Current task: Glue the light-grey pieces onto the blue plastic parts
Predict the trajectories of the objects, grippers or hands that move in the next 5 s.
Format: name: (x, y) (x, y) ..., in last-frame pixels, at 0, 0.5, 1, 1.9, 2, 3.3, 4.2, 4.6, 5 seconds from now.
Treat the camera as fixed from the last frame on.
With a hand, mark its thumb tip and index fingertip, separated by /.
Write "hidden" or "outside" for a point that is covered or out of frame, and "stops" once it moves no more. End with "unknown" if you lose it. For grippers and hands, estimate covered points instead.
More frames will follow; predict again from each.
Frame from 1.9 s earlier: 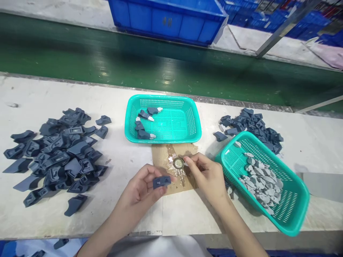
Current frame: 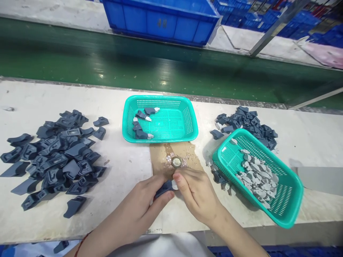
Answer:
blue plastic part: (164, 188) (169, 184) (154, 121) stops
light-grey piece: (175, 185) (178, 182) (159, 127) stops
blue plastic part: (99, 133) (99, 133) (99, 133) (108, 138) (111, 140) (159, 179) (165, 186) stops
light-grey piece: hidden hidden hidden (220, 163) (207, 160) (186, 160) (173, 180) stops
left hand: (174, 190)/(180, 185) (181, 187)/(183, 191) (148, 133)/(146, 112) (109, 138)/(112, 128) (111, 141)/(115, 130) (165, 182)/(166, 176) (169, 187)/(171, 185) (170, 185)/(172, 185) (170, 186)/(173, 183)
right hand: (175, 173)/(178, 193) (179, 172)/(178, 189) (243, 170)/(237, 170) (225, 153)/(217, 161) (212, 155)/(204, 160) (186, 155)/(188, 165) (173, 173)/(176, 183) (173, 174)/(175, 186) (174, 173)/(178, 185)

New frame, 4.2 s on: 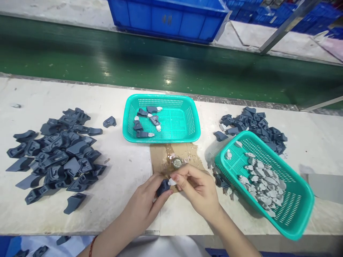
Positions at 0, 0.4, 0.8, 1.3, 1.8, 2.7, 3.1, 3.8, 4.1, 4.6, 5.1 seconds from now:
blue plastic part: (163, 187) (163, 186) (164, 186) (161, 189) (161, 195) (149, 122) stops
light-grey piece: (172, 182) (170, 181) (172, 181) (169, 183) (163, 161) (154, 129) stops
blue plastic part: (109, 122) (109, 122) (109, 122) (109, 122) (109, 122) (109, 122) (108, 124) (144, 167) (153, 174) (157, 179) (160, 181)
light-grey piece: hidden hidden hidden hidden hidden hidden (201, 161) (174, 162) (172, 162) (185, 164) (184, 176)
left hand: (168, 188)/(171, 186) (169, 187)/(171, 187) (169, 187)/(173, 184) (170, 188)/(169, 194) (170, 193)/(170, 203) (115, 127)/(114, 111) (113, 126)/(112, 123) (150, 169)/(148, 161) (157, 177)/(158, 173) (163, 183)/(159, 176) (163, 186)/(154, 180)
right hand: (173, 174)/(175, 185) (173, 176)/(174, 188) (174, 175)/(177, 188) (170, 176)/(174, 191) (169, 185)/(171, 197) (236, 152)/(229, 152) (205, 153)/(203, 163) (177, 163)/(176, 168) (176, 164)/(175, 168) (186, 166)/(184, 163) (183, 180)/(182, 175)

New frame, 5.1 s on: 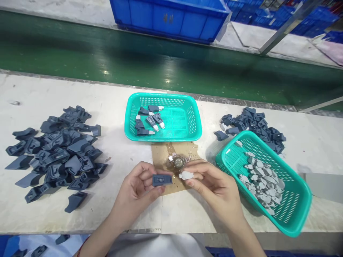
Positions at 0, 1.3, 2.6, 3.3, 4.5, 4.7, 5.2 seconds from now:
blue plastic part: (162, 179) (164, 190) (167, 191) (144, 123) (165, 131) stops
light-grey piece: (186, 175) (179, 187) (177, 190) hidden (173, 129) stops
blue plastic part: (95, 131) (95, 131) (95, 131) (95, 131) (114, 146) (143, 166) (163, 175)
light-grey piece: hidden hidden hidden hidden (204, 165) (195, 163) (196, 161)
left hand: (166, 184)/(156, 178) (165, 194)/(170, 185) (173, 198)/(179, 196) (156, 124)/(153, 115) (118, 151)/(116, 143) (144, 168)/(147, 160) (168, 176)/(167, 174)
right hand: (185, 178)/(184, 174) (179, 189)/(175, 185) (180, 196)/(174, 195) (243, 176)/(238, 175) (208, 152)/(200, 161) (198, 158)/(190, 157) (196, 156)/(189, 155)

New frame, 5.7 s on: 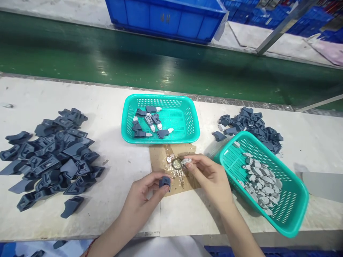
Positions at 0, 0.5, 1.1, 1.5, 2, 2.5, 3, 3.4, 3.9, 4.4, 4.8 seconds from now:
blue plastic part: (165, 183) (165, 184) (163, 183) (162, 184) (164, 187) (165, 196) (166, 196) (145, 123) (148, 128) stops
light-grey piece: (186, 161) (183, 165) (182, 173) (173, 179) (174, 186) (174, 191) (176, 192) (152, 115) (155, 135) stops
blue plastic part: hidden hidden hidden hidden hidden hidden hidden hidden hidden (84, 143) (62, 137)
light-grey piece: hidden hidden hidden hidden hidden hidden hidden hidden (243, 162) (190, 165) (181, 163)
left hand: (169, 185)/(171, 181) (168, 186)/(171, 181) (165, 184)/(171, 184) (165, 184)/(172, 183) (168, 189)/(176, 192) (175, 199)/(172, 207) (180, 201)/(176, 209) (150, 135)/(150, 117) (99, 145)/(97, 129) (86, 140)/(88, 138) (82, 133)/(82, 129)
right hand: (187, 163)/(183, 161) (184, 168)/(180, 166) (184, 170)/(181, 169) (174, 179)/(170, 177) (175, 186)/(171, 187) (175, 193)/(177, 203) (178, 196)/(178, 206) (250, 167)/(243, 163) (239, 166)/(237, 159) (190, 162)/(191, 164) (182, 161)/(185, 170)

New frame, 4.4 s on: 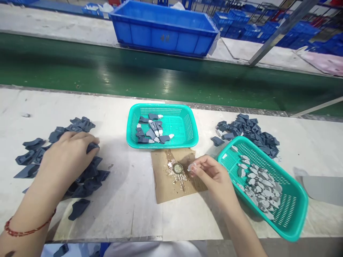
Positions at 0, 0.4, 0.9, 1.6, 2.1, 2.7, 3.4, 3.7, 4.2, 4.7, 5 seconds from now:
blue plastic part: (92, 148) (76, 142) (152, 181) (156, 181) (164, 187) (169, 194) (170, 194) (168, 194) (168, 193) (175, 189) (162, 133)
light-grey piece: (190, 168) (182, 167) (180, 168) (185, 169) (185, 179) (185, 187) (182, 190) (179, 191) (179, 191) (186, 189) (172, 128)
left hand: (94, 145)/(95, 144) (93, 138)/(93, 135) (154, 183)/(157, 172) (162, 182)/(159, 176) (171, 190)/(172, 182) (176, 196)/(176, 190) (171, 195)/(177, 199) (171, 194)/(175, 201) (174, 191)/(175, 204) (186, 190)/(188, 202) (169, 143)/(170, 130)
right hand: (190, 165)/(191, 167) (182, 165)/(186, 173) (182, 166)/(183, 176) (186, 166)/(188, 173) (188, 172)/(186, 177) (188, 180)/(184, 180) (184, 182)/(187, 192) (179, 185)/(182, 195) (179, 187)/(184, 202) (191, 186)/(192, 202) (240, 169)/(241, 170)

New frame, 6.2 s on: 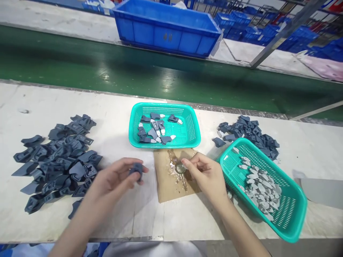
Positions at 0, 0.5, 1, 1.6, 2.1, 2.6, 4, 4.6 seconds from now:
blue plastic part: (136, 170) (163, 186) (167, 189) (168, 187) (169, 189) (168, 194) (173, 202) (173, 162)
light-grey piece: (182, 162) (185, 165) (189, 168) (184, 170) (187, 170) (176, 190) (182, 200) (181, 154)
left hand: (139, 171)/(141, 166) (167, 187)/(171, 185) (171, 192)/(175, 189) (171, 190)/(175, 186) (169, 187)/(175, 195) (169, 188)/(170, 205) (184, 210)/(183, 215) (181, 165)/(175, 160)
right hand: (183, 159)/(192, 172) (187, 163)/(186, 163) (189, 170)/(186, 169) (188, 172)/(182, 170) (189, 174)/(185, 173) (179, 193)/(176, 190) (183, 204)/(178, 208) (233, 169)/(226, 168)

